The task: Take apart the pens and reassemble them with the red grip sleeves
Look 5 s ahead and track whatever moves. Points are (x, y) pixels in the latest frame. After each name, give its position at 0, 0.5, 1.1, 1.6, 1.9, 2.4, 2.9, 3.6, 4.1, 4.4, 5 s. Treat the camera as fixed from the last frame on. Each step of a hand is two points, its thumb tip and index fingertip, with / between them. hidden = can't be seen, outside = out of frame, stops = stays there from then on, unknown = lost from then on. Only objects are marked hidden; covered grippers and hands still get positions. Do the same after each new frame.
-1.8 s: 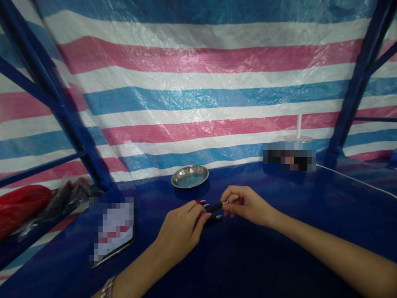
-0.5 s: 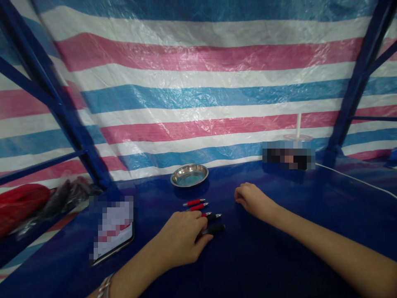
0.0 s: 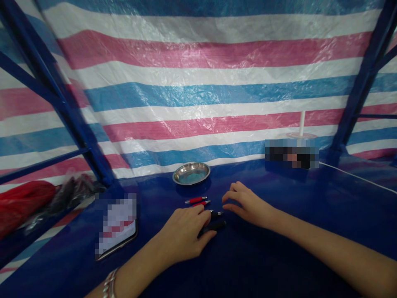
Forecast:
pen barrel with black grip: (213, 215) (212, 215) (213, 209) (215, 206) (216, 206) (215, 207) (212, 203) (214, 221) stops
pen barrel with red grip: (206, 213) (206, 213) (206, 213) (206, 213) (206, 213) (206, 213) (206, 213) (206, 213) (204, 212) (211, 208) (213, 209)
silver pen tip: (220, 213) (221, 210) (222, 206) (224, 204) (224, 203) (225, 201) (225, 199) hidden hidden hidden hidden
silver pen tip: (211, 211) (211, 211) (211, 211) (211, 211) (211, 211) (211, 211) (211, 211) (211, 211) (212, 209) (219, 204) (222, 206)
left hand: (213, 233)/(207, 228) (211, 222)/(207, 223) (208, 215)/(205, 215) (208, 211)/(207, 212) (208, 211)/(207, 213) (208, 213)/(208, 215) (207, 203)/(204, 218) (202, 213)/(202, 212) (199, 215)/(198, 214) (207, 214)/(207, 212) (208, 215)/(209, 212)
right hand: (226, 206)/(223, 204) (221, 215)/(217, 213) (226, 206)/(224, 208) (224, 207)/(224, 208) (224, 202)/(226, 209) (222, 205)/(224, 204) (228, 201)/(225, 202) (238, 201)/(235, 205) (230, 202)/(228, 200) (223, 205)/(222, 207) (224, 209)/(223, 209)

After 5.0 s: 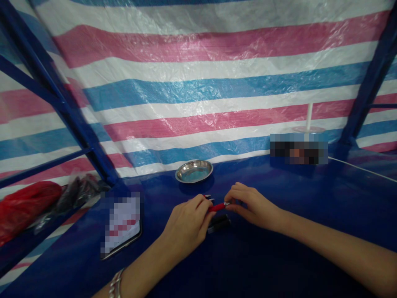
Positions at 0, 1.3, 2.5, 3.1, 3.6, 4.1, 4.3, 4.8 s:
pen barrel with red grip: (205, 202) (205, 202) (205, 202) (205, 202) (205, 202) (205, 204) (204, 204) (217, 206)
silver pen tip: (226, 204) (229, 203) (228, 199) hidden hidden (229, 185) stops
left hand: (211, 213)/(212, 210) (212, 211)/(214, 210) (211, 207)/(211, 215) (207, 206)/(207, 206) (199, 204)/(201, 201) (202, 209)/(201, 205) (202, 209)/(200, 206) (212, 209)/(213, 209)
right hand: (228, 207)/(227, 207) (230, 206)/(227, 204) (232, 200)/(227, 203) (238, 199)/(235, 204) (240, 199)/(236, 200) (231, 199)/(230, 197) (231, 199)/(230, 198) (226, 203)/(228, 208)

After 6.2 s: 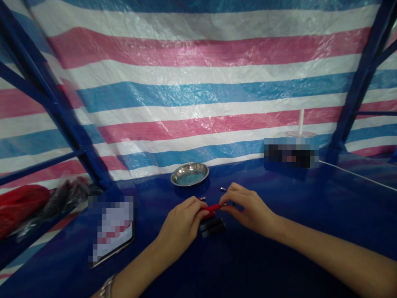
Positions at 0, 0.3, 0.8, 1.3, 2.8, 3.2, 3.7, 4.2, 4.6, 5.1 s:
pen barrel with red grip: (212, 208) (208, 213) (200, 209) stops
pen barrel with red grip: (197, 201) (197, 201) (197, 201) (194, 202) (213, 204) (199, 202) (202, 207) stops
silver pen tip: (223, 189) (223, 189) (223, 189) (223, 189) (223, 189) (223, 189) (223, 189) (220, 185) (222, 185) (225, 177)
silver pen tip: (203, 199) (203, 199) (203, 199) (202, 199) (224, 201) (235, 181) (236, 188) (236, 195) stops
left hand: (205, 210)/(208, 212) (206, 210)/(206, 225) (196, 210)/(195, 211) (190, 204)/(192, 201) (202, 206)/(209, 201) (193, 204)/(196, 204) (198, 204)/(199, 207) (199, 204)/(200, 207) (201, 207)/(201, 209) (201, 208)/(203, 209)
right hand: (223, 208)/(221, 209) (226, 208)/(221, 214) (230, 200)/(223, 205) (231, 206)/(228, 207) (228, 200)/(226, 203) (239, 182)/(234, 182) (233, 195)/(233, 194) (220, 186)/(222, 185) (224, 187)/(226, 185) (230, 178)/(227, 181)

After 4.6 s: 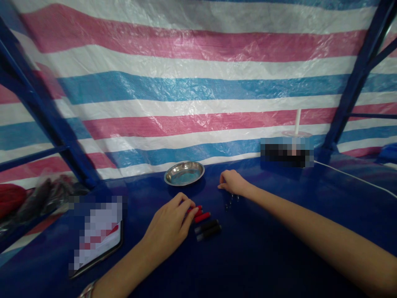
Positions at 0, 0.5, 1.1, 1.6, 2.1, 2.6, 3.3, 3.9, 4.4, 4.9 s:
pen barrel with black grip: (210, 232) (210, 232) (210, 232) (210, 232) (213, 237) (212, 217) (211, 213) (208, 217) (212, 233) (211, 241)
pen barrel with black grip: (207, 226) (207, 226) (207, 226) (207, 226) (207, 226) (207, 226) (207, 226) (207, 226) (207, 226) (212, 235)
silver pen tip: (219, 186) (222, 178) hidden hidden hidden (223, 195) (222, 203) stops
left hand: (195, 209)/(196, 211) (196, 210)/(198, 211) (210, 241)/(212, 232) (209, 241)/(207, 236) (206, 244)/(203, 242) (206, 225)/(203, 225) (204, 221)/(205, 218) (203, 225)/(201, 224) (205, 238)/(207, 230) (204, 246)/(208, 242)
right hand: (220, 188)/(222, 185) (226, 178)/(223, 181) (245, 185)/(237, 187) (242, 190)/(239, 185) (244, 190)/(242, 190) (223, 199)/(222, 197) (220, 207)/(221, 203) (222, 207)/(220, 204) stops

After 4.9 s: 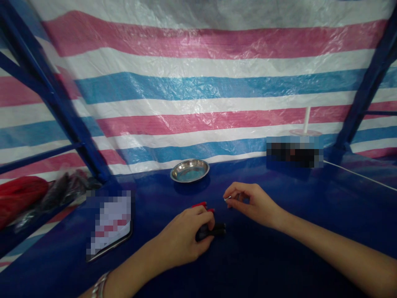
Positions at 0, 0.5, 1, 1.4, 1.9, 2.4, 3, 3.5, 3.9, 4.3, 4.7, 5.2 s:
pen barrel with black grip: (214, 233) (207, 219) (190, 200) (202, 200) (202, 200) (202, 200) (202, 200) (202, 200) (202, 200) hidden hidden hidden
pen barrel with black grip: (215, 227) (207, 213) (190, 196) (200, 197) (200, 197) (200, 197) (200, 197) (200, 197) (200, 197) hidden hidden hidden
pen barrel with red grip: (211, 210) (211, 210) (211, 210) (211, 210) (211, 210) (209, 215) (210, 218) (211, 221) (212, 212) (213, 206) stops
left hand: (207, 239)/(211, 235) (201, 222)/(203, 219) (190, 202)/(191, 199) (194, 202)/(196, 198) (194, 199)/(197, 194) (207, 223)/(206, 219) (208, 226)/(207, 219) (207, 227)/(205, 222) (205, 217)/(204, 216) (207, 212)/(206, 207) stops

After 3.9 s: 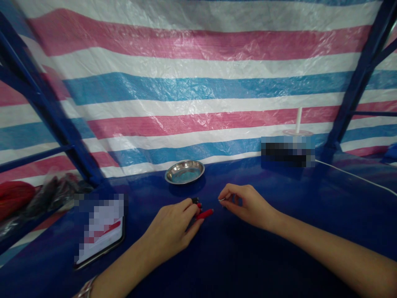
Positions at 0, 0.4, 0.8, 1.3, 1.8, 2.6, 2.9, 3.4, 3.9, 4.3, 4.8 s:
silver pen tip: (221, 199) (219, 203) (220, 201) (220, 204) (219, 204) (221, 209) stops
left hand: (199, 220)/(198, 219) (201, 215)/(200, 209) (201, 213)/(200, 209) (202, 215)/(201, 212) (202, 217)/(201, 213) (204, 216)/(207, 209) (202, 215)/(206, 212) (202, 220)/(205, 217) stops
right hand: (224, 202)/(220, 203) (218, 206)/(219, 205) (218, 205)/(219, 202) (218, 209)/(217, 205) (216, 209)/(218, 206) (219, 215)/(220, 213) (218, 215)/(218, 214) (217, 216)/(217, 214) (216, 213)/(217, 214) (216, 214)/(215, 215) (217, 213)/(218, 216)

